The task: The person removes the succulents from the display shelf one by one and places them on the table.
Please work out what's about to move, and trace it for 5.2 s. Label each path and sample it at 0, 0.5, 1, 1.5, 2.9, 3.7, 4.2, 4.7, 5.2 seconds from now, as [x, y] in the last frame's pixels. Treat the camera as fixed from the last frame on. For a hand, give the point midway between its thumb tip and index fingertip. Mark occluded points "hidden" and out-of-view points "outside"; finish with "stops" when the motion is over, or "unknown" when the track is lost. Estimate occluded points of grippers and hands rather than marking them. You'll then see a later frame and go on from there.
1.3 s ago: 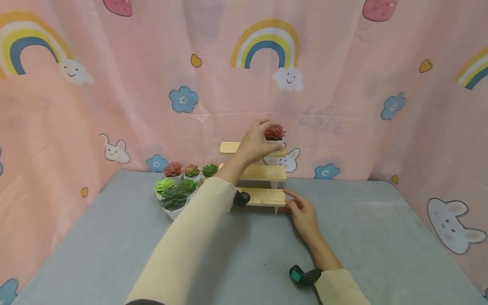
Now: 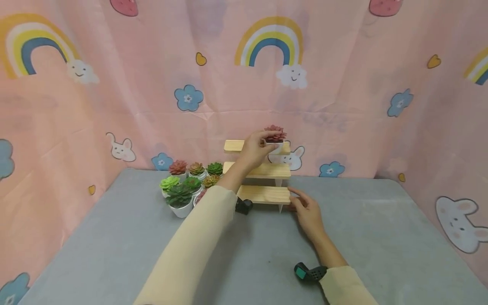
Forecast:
red succulent in square white pot: [274, 140] [267, 150] [245, 160] [218, 166] [153, 180] [149, 191] [152, 199] [156, 201] [157, 201]
left hand: [286, 139] [279, 150] [258, 161] [229, 168] [165, 184] [161, 194] [166, 201] stops

